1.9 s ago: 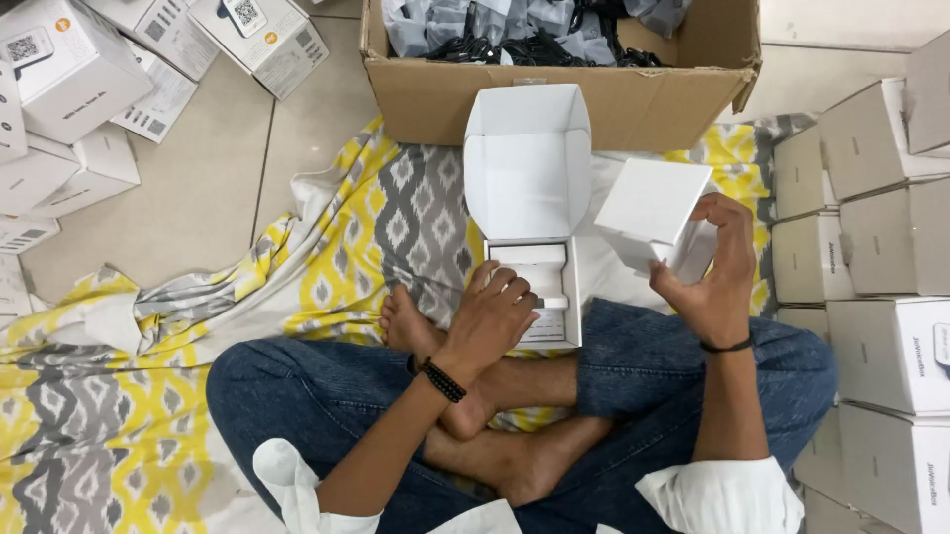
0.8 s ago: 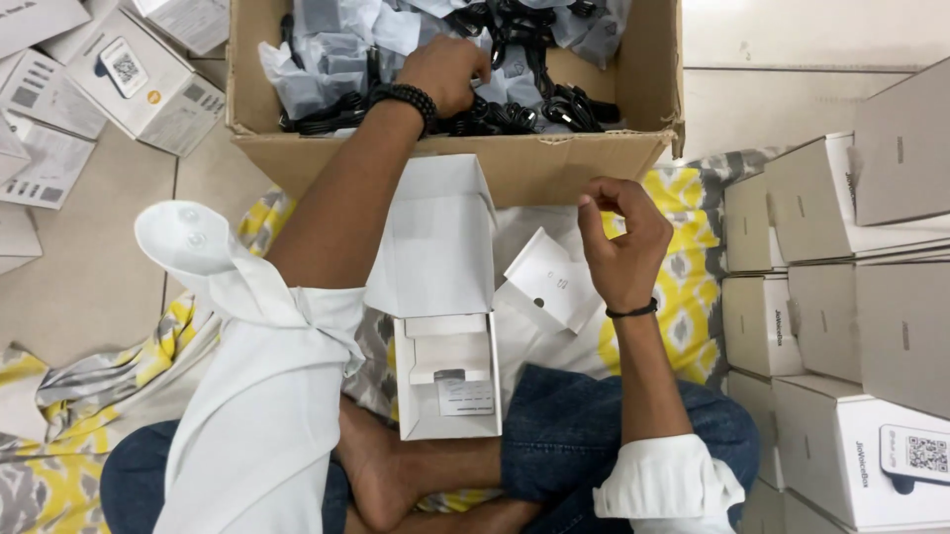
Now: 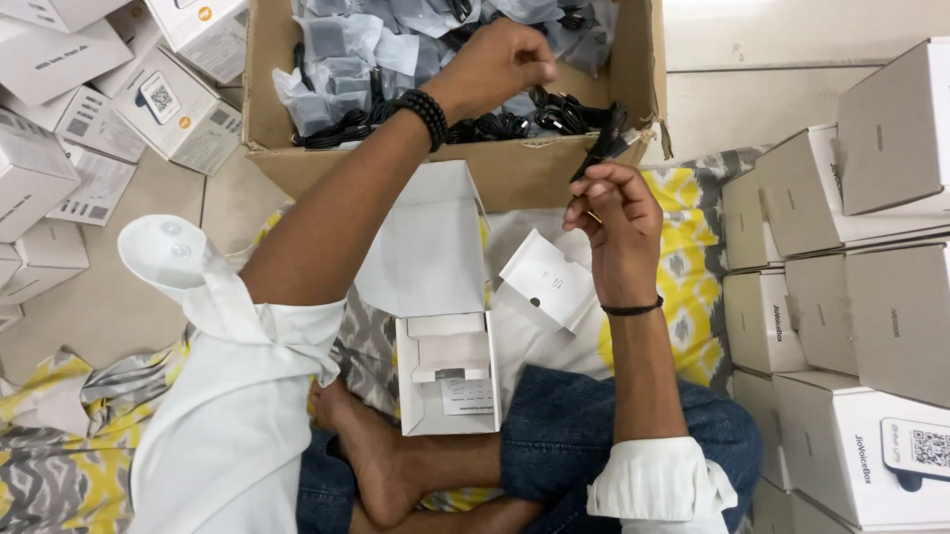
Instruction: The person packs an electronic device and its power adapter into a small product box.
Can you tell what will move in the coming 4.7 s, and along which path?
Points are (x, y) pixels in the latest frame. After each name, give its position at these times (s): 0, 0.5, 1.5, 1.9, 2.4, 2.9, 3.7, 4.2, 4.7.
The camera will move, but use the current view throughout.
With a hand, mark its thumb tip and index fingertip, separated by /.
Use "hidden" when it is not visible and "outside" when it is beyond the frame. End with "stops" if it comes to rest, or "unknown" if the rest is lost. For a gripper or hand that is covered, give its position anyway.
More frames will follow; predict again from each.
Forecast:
coiled black cable: (601, 148) (585, 220) (417, 373) (420, 367) (423, 361) stops
power adapter in translucent sleeve: hidden hidden (377, 340) (385, 350) (398, 357) (391, 376) (399, 386) (428, 402) (443, 378)
left hand: (551, 71)/(543, 72) (469, 118)/(467, 97) (369, 364)/(366, 338) (383, 386)/(373, 343) (389, 399)/(380, 353) (356, 379)/(369, 356) (350, 378)/(349, 356) (407, 421)/(416, 395) (402, 352)/(406, 333)
right hand: (601, 185)/(594, 176) (586, 219)/(587, 192) (441, 369)/(434, 360) (405, 399)/(407, 361) (415, 395)/(416, 369) (412, 403)/(412, 351) (410, 415)/(415, 379) (435, 419)/(436, 381) (437, 375)/(446, 374)

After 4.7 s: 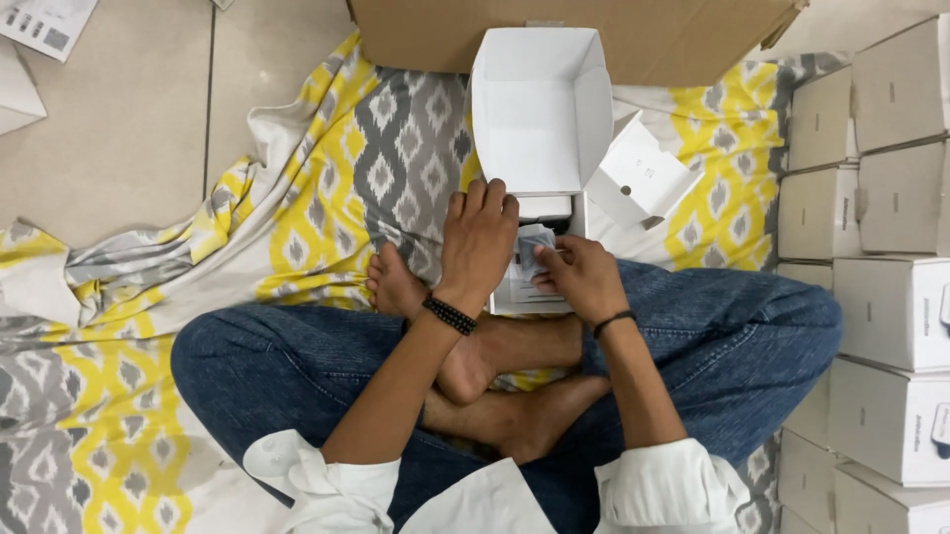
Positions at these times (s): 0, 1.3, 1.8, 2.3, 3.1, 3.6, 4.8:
white product box: (540, 215) (536, 209) (531, 203) (541, 196) (521, 233) stops
white cardboard insert: (646, 171) (646, 171) (646, 171) (646, 171) (674, 169) (571, 224) (524, 235)
power adapter in translucent sleeve: (533, 255) (529, 229) (529, 217) (548, 221) (547, 225) hidden hidden
left hand: (500, 224)/(505, 205) (497, 216)/(496, 213) (490, 219)/(493, 212) (534, 213)/(544, 193) (650, 194)/(636, 148) (527, 294)/(517, 250) (499, 281)/(480, 198)
right hand: (537, 247)/(536, 252) (536, 248)/(547, 215) (538, 236)/(543, 233) (553, 244)/(554, 232) (659, 215)/(701, 188) (596, 275)/(639, 225) (552, 281)/(579, 226)

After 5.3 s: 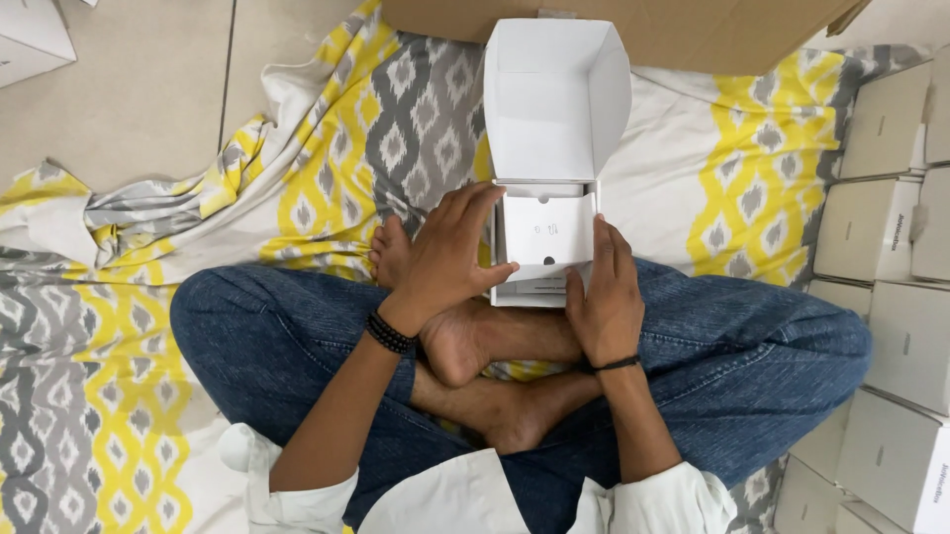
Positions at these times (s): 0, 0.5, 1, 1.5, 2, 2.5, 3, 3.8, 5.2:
white cardboard insert: (546, 230) (544, 232) (527, 233) (531, 243) (536, 239) (535, 238) (542, 229) (557, 224) (555, 212)
left hand: (513, 267)/(496, 188) (510, 263)/(494, 186) (500, 287)/(490, 212) (502, 281)/(486, 218) (498, 281)/(492, 223) (500, 279)/(494, 226) (503, 279)/(491, 213) (542, 240)/(568, 210) (560, 228)/(591, 185)
right hand: (573, 272)/(603, 216) (572, 272)/(600, 214) (512, 262)/(510, 181) (515, 282)/(515, 235) (508, 275)/(509, 232) (507, 264)/(499, 220) (537, 273)/(521, 233) (588, 284)/(613, 218) (587, 280)/(618, 213)

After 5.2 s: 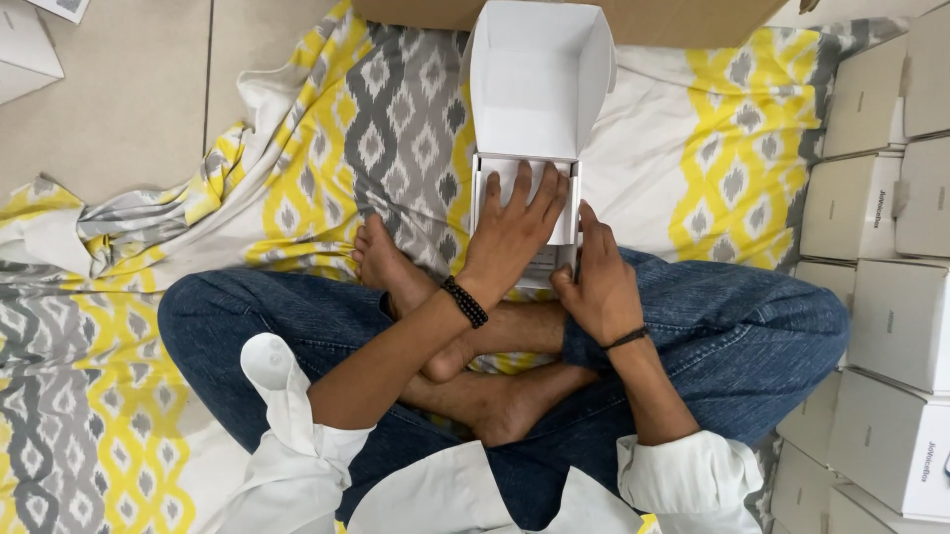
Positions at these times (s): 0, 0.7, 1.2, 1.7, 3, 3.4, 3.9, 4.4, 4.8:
white product box: (525, 203) (525, 202) (523, 203) (509, 211) (514, 204) (514, 197) (540, 221) (529, 239) (524, 194)
left hand: (534, 220)/(561, 175) (533, 228)/(558, 194) (531, 242)/(543, 213) (526, 251)/(530, 217) (511, 176)/(499, 140) (457, 99)/(444, 93) (472, 246)/(453, 209) (436, 226)/(434, 187) (501, 259)/(505, 219)
right hand: (562, 271)/(588, 203) (565, 270)/(589, 206) (563, 271)/(586, 205) (558, 275)/(575, 207) (586, 198)/(605, 150) (587, 109)/(601, 104) (570, 220)/(590, 209) (626, 240)/(633, 186) (551, 265)/(551, 226)

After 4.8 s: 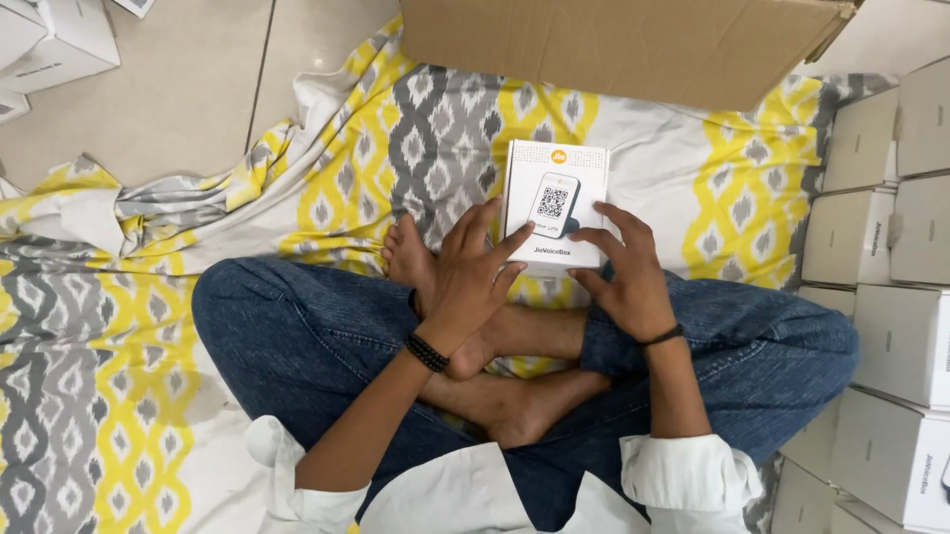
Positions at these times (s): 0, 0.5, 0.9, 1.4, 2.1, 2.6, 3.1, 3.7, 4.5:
white product box: (554, 208) (555, 198) (566, 204) (572, 193) (570, 169) (567, 169) (843, 216) outside hidden
left hand: (525, 268)/(533, 230) (512, 255)/(513, 210) (509, 243)/(499, 193) (521, 221)/(510, 177) (518, 179)/(514, 160) (527, 198)/(502, 135) (751, 231)/(759, 126) outside (747, 238)/(797, 188)
right hand: (573, 276)/(576, 238) (574, 266)/(606, 213) (614, 246)/(634, 191) (657, 244)/(646, 194) (632, 156)/(613, 130) (583, 187)/(614, 124) (755, 272)/outside outside outside

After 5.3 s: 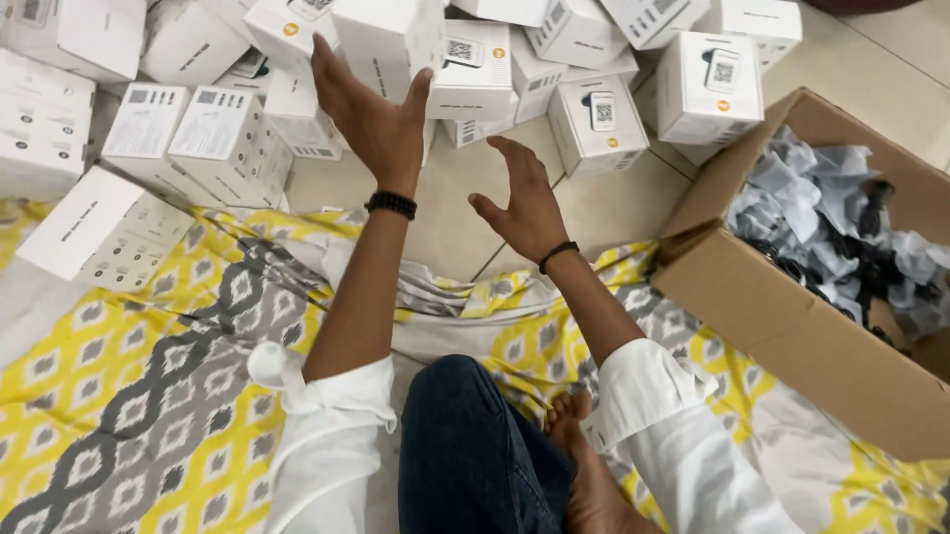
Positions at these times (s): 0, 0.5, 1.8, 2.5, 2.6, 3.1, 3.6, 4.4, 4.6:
white product box: (389, 44) (557, 101) (752, 431) (745, 425) (745, 433) (735, 443) (737, 447) (704, 418) (710, 415)
left hand: (428, 69)/(315, 41) (545, 176)/(482, 92) (677, 433)/(750, 422) (665, 401)/(715, 390) (652, 398)/(703, 387) (650, 494)/(681, 480) (695, 512)/(694, 452) (674, 433)/(726, 408) (680, 440)/(739, 412)
right hand: (474, 200)/(493, 139) (572, 243)/(598, 197) (774, 501)/(790, 469) (773, 518)/(781, 481) (814, 521)/(813, 497) (804, 528)/(806, 507) (869, 512)/(867, 492) (697, 461)/(745, 434) (690, 461)/(747, 433)

